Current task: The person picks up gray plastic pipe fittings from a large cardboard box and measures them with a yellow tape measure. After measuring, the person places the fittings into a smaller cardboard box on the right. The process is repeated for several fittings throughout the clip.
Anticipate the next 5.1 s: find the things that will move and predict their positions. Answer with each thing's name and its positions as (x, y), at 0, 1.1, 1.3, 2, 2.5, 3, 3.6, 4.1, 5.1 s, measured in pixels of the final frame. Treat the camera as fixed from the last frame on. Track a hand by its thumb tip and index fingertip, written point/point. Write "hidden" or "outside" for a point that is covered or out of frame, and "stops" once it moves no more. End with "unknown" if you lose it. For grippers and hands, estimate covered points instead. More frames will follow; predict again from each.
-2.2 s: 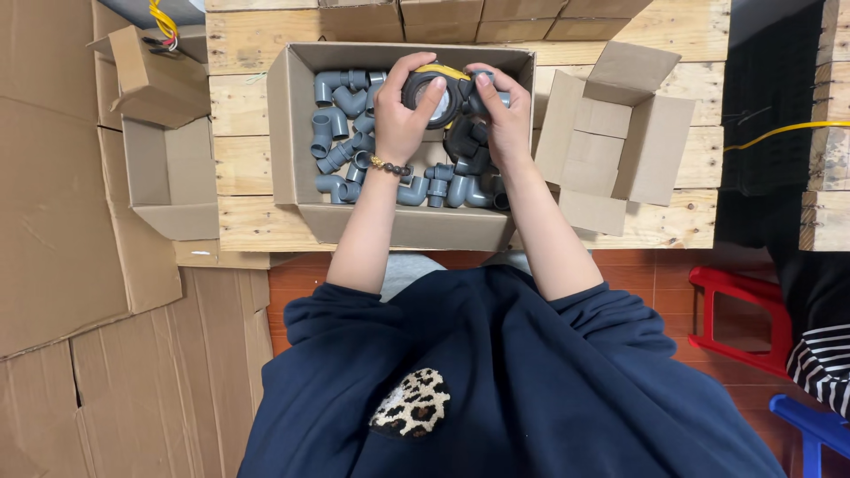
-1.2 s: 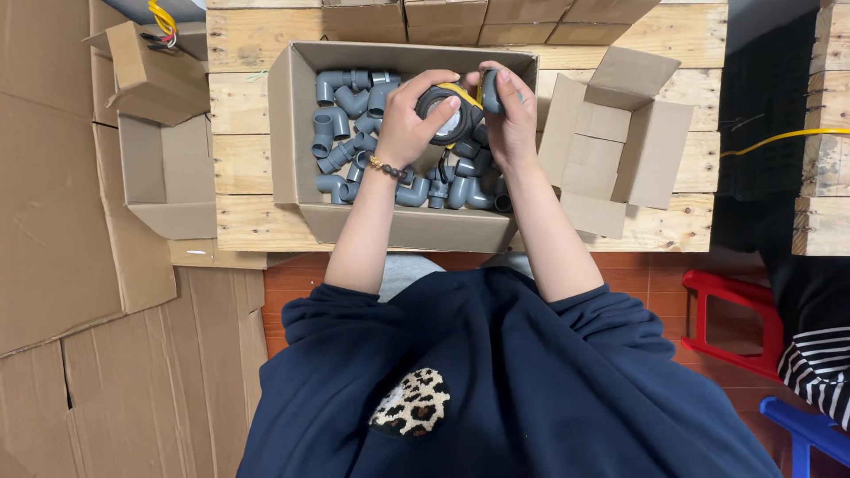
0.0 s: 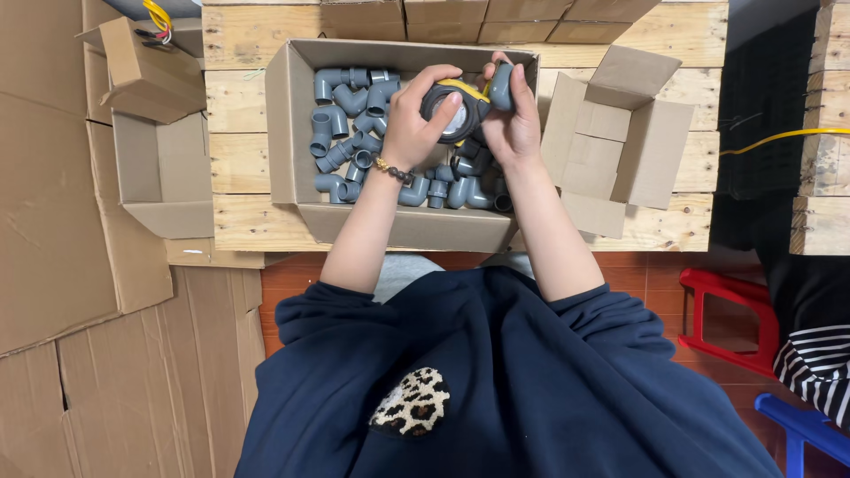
yellow and black tape measure: (454, 110) (463, 117) (464, 117) (459, 104) (441, 91) (443, 93) (451, 99) (463, 116) (468, 114)
left hand: (455, 96)/(460, 75) (466, 114)/(466, 83) (465, 116)/(466, 86) (460, 106)/(457, 72) (440, 94)/(430, 60) (445, 96)/(436, 62) (449, 96)/(448, 68) (464, 114)/(471, 87) (468, 114)/(473, 85)
right hand: (520, 67)/(498, 56) (532, 61)/(514, 48) (534, 61)/(515, 48) (525, 60)/(505, 47) (508, 65)/(486, 45) (493, 71)/(475, 58) (494, 73)/(477, 64) (508, 67)/(491, 56) (508, 69)/(505, 63)

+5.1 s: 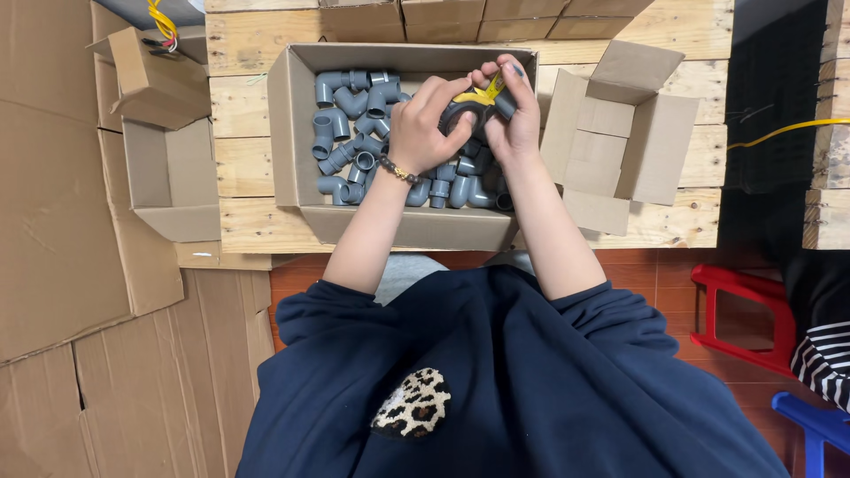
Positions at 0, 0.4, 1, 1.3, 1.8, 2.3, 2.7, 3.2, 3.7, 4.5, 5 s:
yellow and black tape measure: (466, 113) (467, 112) (466, 111) (466, 111) (466, 111) (450, 103) (433, 89) (448, 100) (453, 107) (456, 118) (450, 117)
gray plastic elbow fitting: (506, 96) (507, 96) (507, 95) (507, 95) (505, 96) (484, 96) (471, 90) (499, 88) (490, 99) stops
left hand: (466, 113)/(470, 83) (467, 111)/(473, 81) (466, 110)/(469, 81) (465, 109)/(468, 80) (465, 110)/(468, 81) (452, 101)/(449, 72) (431, 88)/(421, 59) (447, 101)/(441, 71) (451, 104)/(450, 76) (456, 111)/(462, 88) (453, 111)/(458, 86)
right hand: (506, 66)/(503, 60) (515, 63)/(508, 59) (513, 66)/(506, 56) (512, 66)/(506, 56) (513, 64)/(506, 57) (477, 76)/(473, 74) (468, 111)/(472, 51) (530, 58)/(478, 76) (502, 80)/(479, 115) (510, 72)/(496, 118) (479, 86)/(476, 110)

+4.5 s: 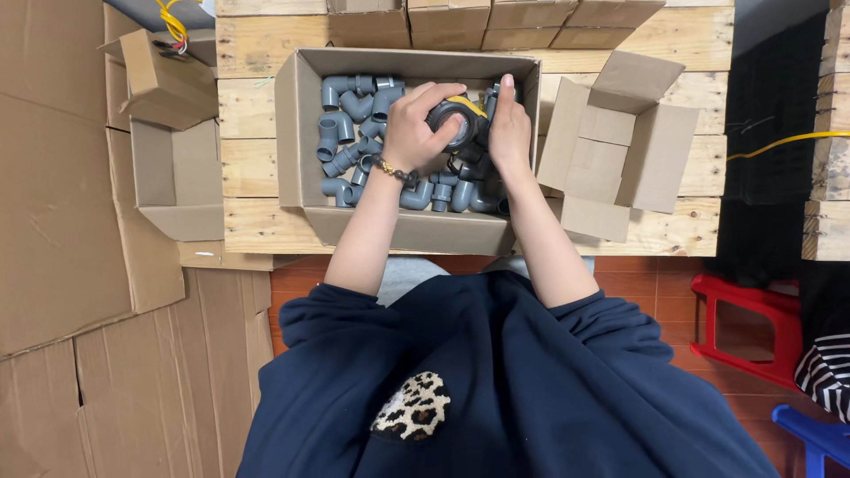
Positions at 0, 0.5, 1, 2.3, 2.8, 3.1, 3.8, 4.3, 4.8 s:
yellow and black tape measure: (457, 122) (452, 120) (458, 122) (432, 89) (439, 88) stops
gray plastic elbow fitting: (490, 106) (495, 106) (507, 106) (484, 99) (633, 118) (603, 123) (595, 114) stops
left hand: (457, 115)/(464, 93) (455, 115)/(460, 91) (464, 121)/(469, 92) (431, 91)/(422, 62) (439, 92)/(430, 61) (439, 91)/(431, 62) stops
right hand: (510, 78)/(496, 123) (480, 91)/(477, 114) (499, 90)/(491, 114) (490, 99)/(488, 86) (638, 118)/(650, 89) (608, 122)/(623, 106) (593, 111)/(604, 122) (591, 136)/(608, 113) (588, 134)/(596, 109)

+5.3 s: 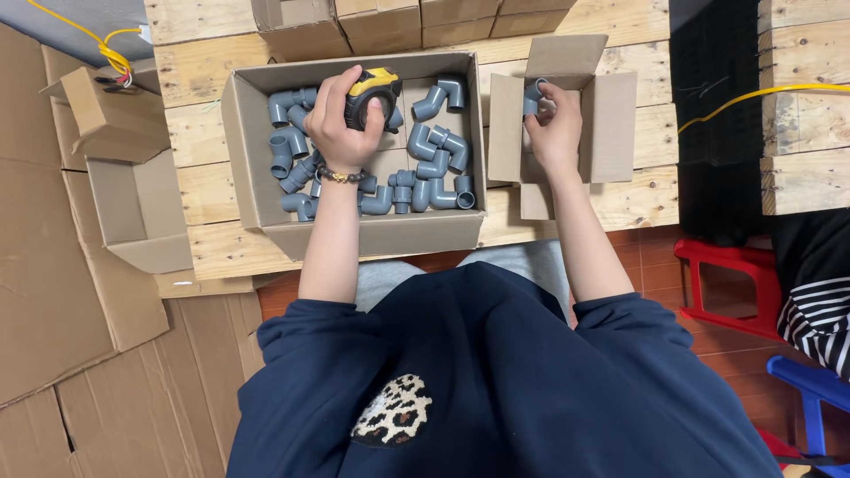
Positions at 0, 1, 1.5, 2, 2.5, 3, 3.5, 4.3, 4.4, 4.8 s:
yellow and black tape measure: (372, 98) (367, 96) (362, 99) (362, 104) (362, 103) (362, 103) (363, 103) (361, 104) (361, 106) (350, 106)
gray plastic elbow fitting: (420, 143) (420, 143) (420, 143) (420, 143) (420, 143) (420, 143) (420, 143) (396, 145) (397, 144) (400, 129)
left hand: (372, 99)/(360, 71) (366, 101)/(351, 74) (363, 104)/(347, 78) (362, 108)/(347, 80) (363, 107)/(347, 79) (362, 106)/(346, 78) (364, 106)/(347, 79) (361, 107)/(346, 78) (361, 107)/(346, 80) (348, 111)/(333, 84)
right hand: (533, 116)/(538, 85) (543, 106)/(551, 81) (426, 158)/(435, 138) (407, 163)/(430, 127) (439, 140)/(434, 136) (429, 138)/(423, 116) (414, 145)/(414, 124) (377, 163)/(406, 147) (379, 164)/(402, 146) (390, 136)/(397, 152)

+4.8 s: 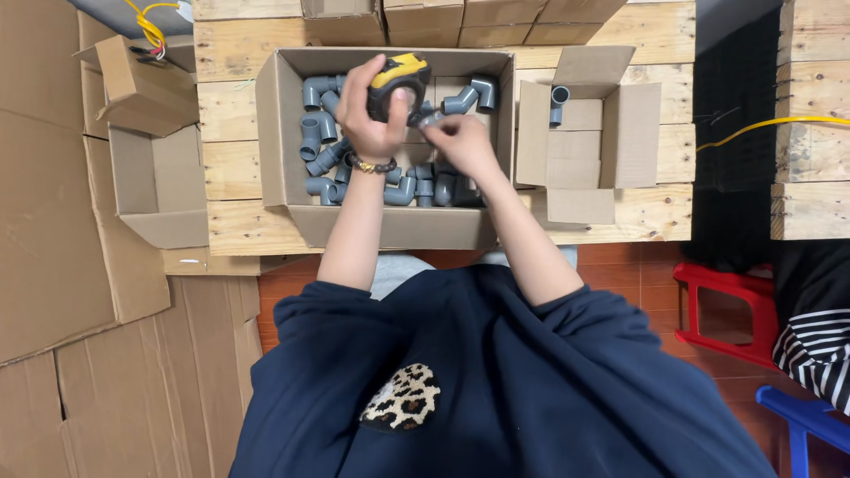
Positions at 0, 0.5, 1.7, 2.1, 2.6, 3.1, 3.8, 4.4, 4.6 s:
yellow and black tape measure: (397, 86) (378, 119) (414, 131) (400, 134) (403, 135) (413, 137) (437, 141) (443, 150) (443, 151)
gray plastic elbow fitting: (429, 121) (461, 85) (442, 109) (439, 116) (444, 114) (449, 113) (463, 101) stops
left hand: (394, 91)/(383, 62) (362, 106)/(385, 83) (399, 115)/(405, 95) (388, 120)/(383, 103) (392, 121)/(384, 101) (407, 123)/(397, 103) (438, 132)/(429, 112) (447, 140)/(441, 119) (451, 142)/(444, 121)
right hand: (422, 125)/(427, 142) (467, 102)/(453, 93) (455, 103)/(435, 107) (438, 116)/(435, 112) (449, 112)/(443, 133) (445, 104)/(430, 116) (468, 87)/(450, 93) (465, 95)/(440, 95) (445, 107)/(440, 100)

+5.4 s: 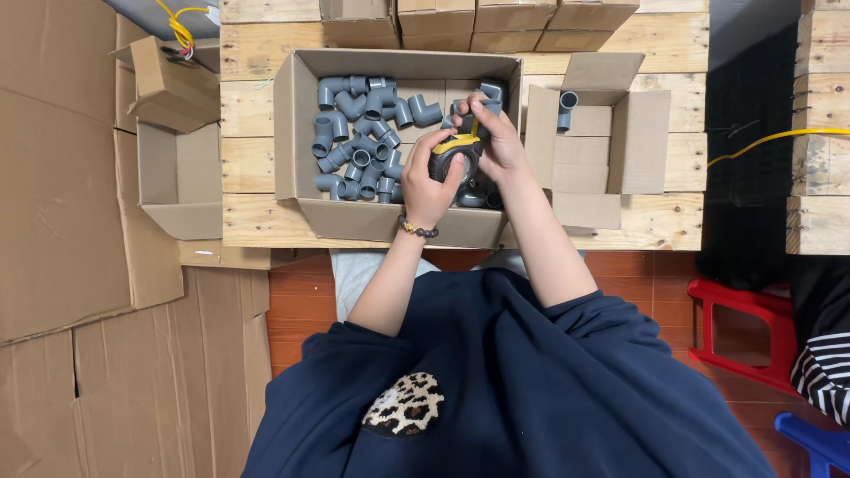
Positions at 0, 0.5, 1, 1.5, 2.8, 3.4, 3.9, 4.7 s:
left hand: (458, 152)/(450, 131) (454, 153)/(445, 132) (469, 157)/(449, 120) (454, 145)/(439, 113) (468, 165)/(459, 140) (470, 168)/(461, 140) (472, 168)/(465, 139) (461, 165)/(452, 136)
right hand: (471, 101)/(471, 103) (461, 106)/(465, 107) (467, 101)/(466, 107) (471, 96)/(472, 97) (514, 78)/(483, 110) (466, 104)/(472, 114) (485, 91)/(481, 110) (484, 92)/(471, 112)

